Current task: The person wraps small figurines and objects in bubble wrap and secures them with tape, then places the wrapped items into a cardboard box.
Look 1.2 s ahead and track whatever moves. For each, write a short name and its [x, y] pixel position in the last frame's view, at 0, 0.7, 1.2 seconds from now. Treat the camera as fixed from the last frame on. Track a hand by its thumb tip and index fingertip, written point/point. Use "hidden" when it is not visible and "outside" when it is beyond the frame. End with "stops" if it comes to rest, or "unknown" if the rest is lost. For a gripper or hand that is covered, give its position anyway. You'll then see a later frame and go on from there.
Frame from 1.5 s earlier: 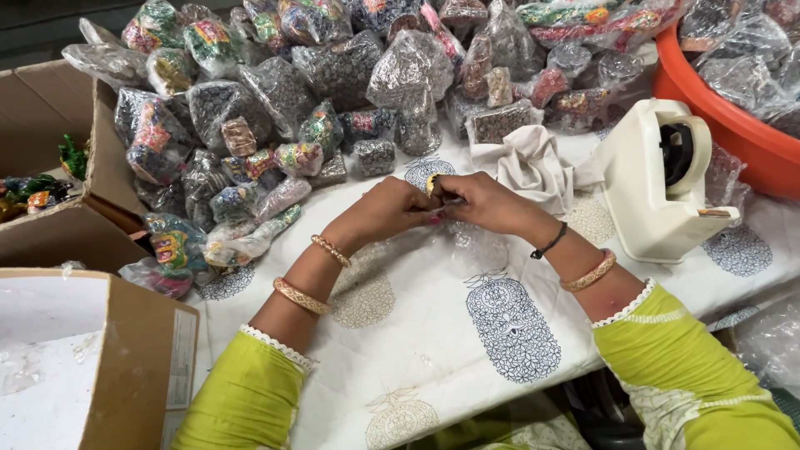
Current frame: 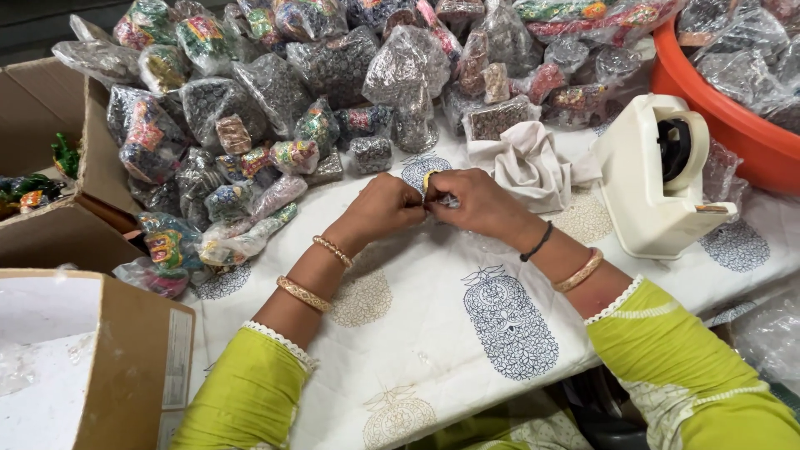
clear bubble wrap piece: [450, 233] [440, 224] [434, 222]
left hand: [423, 215]/[420, 214] [428, 203]/[420, 208] [437, 197]/[425, 203]
right hand: [432, 210]/[433, 200] [437, 192]/[438, 193] [432, 181]/[438, 178]

